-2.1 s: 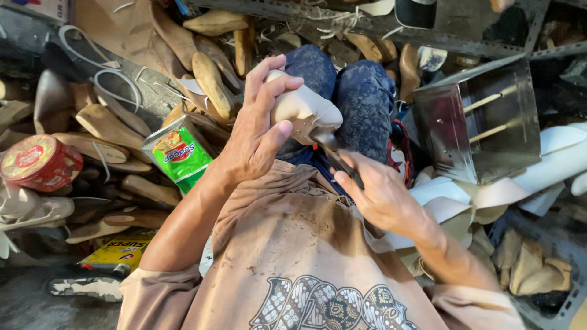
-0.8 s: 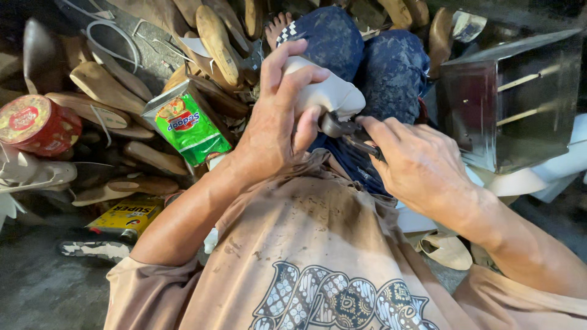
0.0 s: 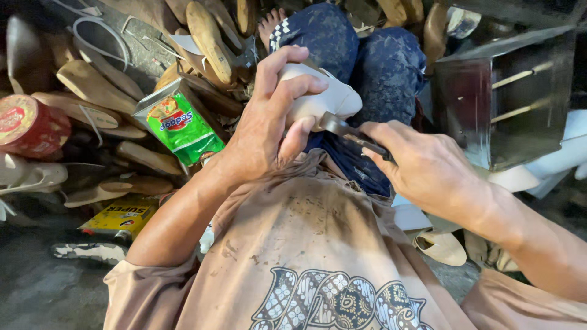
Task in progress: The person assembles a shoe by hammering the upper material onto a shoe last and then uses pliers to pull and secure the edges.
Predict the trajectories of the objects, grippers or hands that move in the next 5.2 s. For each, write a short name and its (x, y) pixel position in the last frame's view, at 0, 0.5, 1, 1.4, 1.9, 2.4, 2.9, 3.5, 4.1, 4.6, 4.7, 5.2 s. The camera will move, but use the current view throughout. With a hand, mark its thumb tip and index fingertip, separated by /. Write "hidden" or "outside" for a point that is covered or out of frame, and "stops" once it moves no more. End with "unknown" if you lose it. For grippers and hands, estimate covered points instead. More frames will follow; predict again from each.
dark metal pincer pliers: (353, 135) (350, 142) (348, 131) (345, 143) (337, 133) (331, 147) (313, 136) (316, 167) (324, 143) (312, 148) (313, 144) (318, 145)
left hand: (309, 124)/(322, 88) (311, 126)/(324, 86) (309, 124)/(319, 94) (312, 126)/(323, 96) (307, 123)/(312, 95) (307, 129)/(315, 102) (278, 122)/(275, 89) (289, 123)/(282, 86) (294, 128)/(290, 89) (293, 129)/(290, 97) (287, 128)/(281, 97) (290, 133)/(282, 101)
right hand: (368, 162)/(363, 134) (370, 153)/(370, 135) (369, 155)/(361, 134) (359, 153)/(360, 134) (350, 154)/(342, 143) (340, 163)/(340, 144) (319, 156)/(323, 165) (319, 185)/(321, 171) (328, 155)/(330, 139) (321, 169)/(321, 150) (319, 160)/(310, 150) (325, 165)/(323, 152)

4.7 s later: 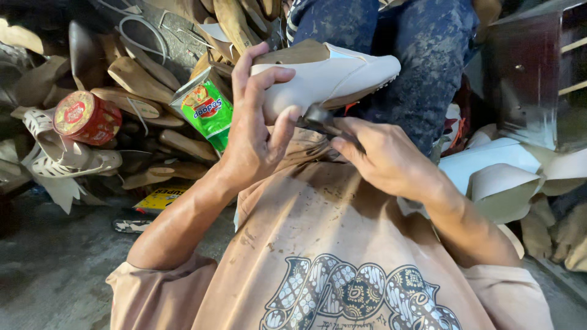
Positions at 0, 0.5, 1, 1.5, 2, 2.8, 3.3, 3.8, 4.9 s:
cream shoe on a wooden last: (325, 79) (332, 79) (328, 80) (332, 81) (333, 76) (342, 69) (343, 74) (343, 71) (399, 75)
dark metal pincer pliers: (332, 129) (338, 132) (332, 137) (331, 136) (320, 149) (329, 138) (327, 147) (337, 140) (394, 160)
left hand: (296, 114)/(290, 81) (299, 119)/(293, 85) (306, 122)/(296, 89) (308, 122)/(296, 92) (283, 106)/(272, 76) (295, 110)/(281, 80) (300, 109)/(282, 78) (297, 110)/(281, 78) (358, 68)/(335, 36)
right hand: (337, 147)/(330, 136) (345, 151)/(344, 138) (341, 154)/(344, 140) (338, 154)/(337, 135) (329, 168)/(329, 154) (340, 159)/(339, 138) (329, 164)/(339, 163) (334, 149)/(334, 157) unknown

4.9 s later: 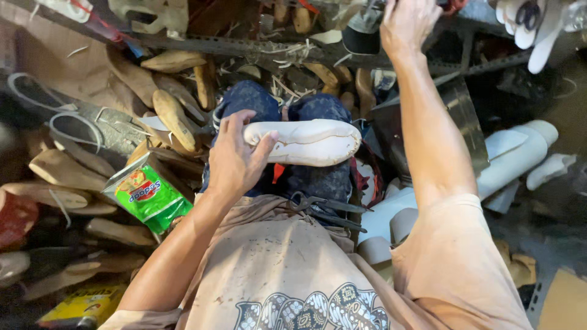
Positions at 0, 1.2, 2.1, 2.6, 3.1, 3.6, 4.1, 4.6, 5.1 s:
cream shoe on a wooden last: (303, 142) (278, 147) (282, 145) (249, 158) (262, 148) (248, 148) (243, 150) (238, 151) (278, 186)
cobbler's hammer with wooden handle: hidden (329, 150) (285, 166) (357, 140) (355, 150) (344, 143) (337, 140) (330, 148) (390, 188)
left hand: (273, 139)/(254, 120) (220, 138)/(265, 125) (219, 133)/(261, 125) (265, 151)/(267, 136) (284, 165)/(271, 129) (270, 165)/(260, 130) (262, 167)/(254, 130) (253, 170)/(243, 122) (289, 212)/(282, 156)

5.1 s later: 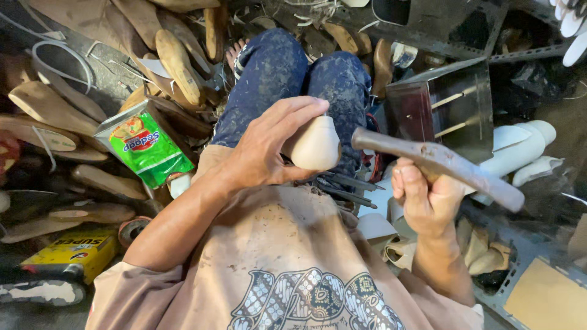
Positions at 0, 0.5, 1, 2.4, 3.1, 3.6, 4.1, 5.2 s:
cream shoe on a wooden last: (315, 144) (324, 134) (351, 114) (322, 118) (324, 118) (336, 116) (363, 115) (280, 135)
cobbler's hammer with wooden handle: (429, 160) (400, 189) (451, 146) (395, 152) (425, 143) (449, 128) (422, 122) (368, 163)
left hand: (322, 173)/(324, 111) (333, 166)/(337, 102) (365, 140)/(362, 84) (363, 135)/(364, 83) (368, 137)/(365, 84) (372, 138)/(371, 85) (370, 148)/(375, 84) (297, 163)/(297, 118)
right hand: (410, 171)/(401, 176) (387, 187)/(391, 170) (424, 151)/(415, 152) (390, 153)/(394, 142) (416, 147)/(418, 141) (433, 136)/(429, 147) (412, 128)/(409, 147) (356, 169)/(358, 159)

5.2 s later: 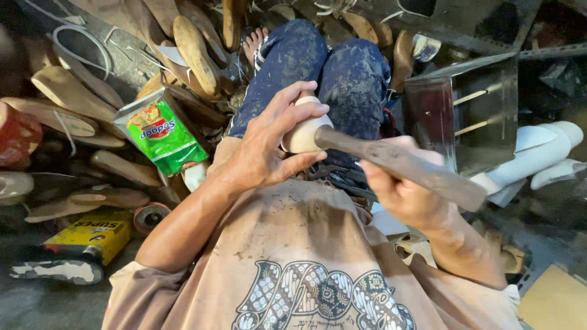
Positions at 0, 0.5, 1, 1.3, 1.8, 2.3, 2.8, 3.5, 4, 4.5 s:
cream shoe on a wooden last: (305, 128) (289, 112) (300, 129) (333, 165) (325, 183) (317, 182) (281, 129) (350, 88) (339, 88) (342, 93)
cobbler's hammer with wooden handle: (394, 160) (382, 135) (386, 117) (390, 119) (390, 119) (389, 117) (416, 128) (352, 133) (418, 147) (451, 85)
left hand: (322, 158)/(324, 112) (291, 142)/(282, 98) (302, 182)/(295, 118) (341, 217)/(335, 148) (346, 229)/(280, 156) (340, 229)/(329, 160) (245, 155)/(243, 130) (309, 132)/(308, 87) (344, 122)/(342, 90) (354, 129)/(348, 103)
right hand: (382, 166)/(383, 156) (364, 144)/(360, 166) (373, 130)/(363, 140) (383, 127)/(374, 133) (389, 126)/(380, 130) (390, 124)/(381, 128) (416, 135)/(405, 138) (332, 146)/(333, 130) (398, 163)/(396, 148) (415, 101)/(417, 97)

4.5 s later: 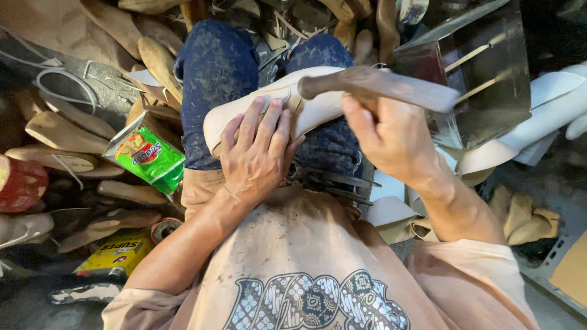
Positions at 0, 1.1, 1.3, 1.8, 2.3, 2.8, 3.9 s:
cream shoe on a wooden last: (280, 106) (284, 93) (283, 94) (275, 103) (284, 99) (283, 102) (248, 99)
cobbler's hammer with wooden handle: (376, 85) (352, 147) (348, 158) (397, 122) (420, 91) (435, 67) outside
left hand: (303, 141)/(288, 116) (278, 99)/(264, 100) (277, 96)/(261, 101) (287, 119)/(270, 109) (286, 112)/(268, 107) (289, 153)/(282, 143) (196, 87)/(255, 67)
right hand: (349, 105)/(356, 97) (334, 150)/(343, 148) (333, 159)/(338, 156) (371, 124)/(380, 123) (401, 98)/(406, 107) (411, 82)/(422, 96) (377, 65)/(383, 41)

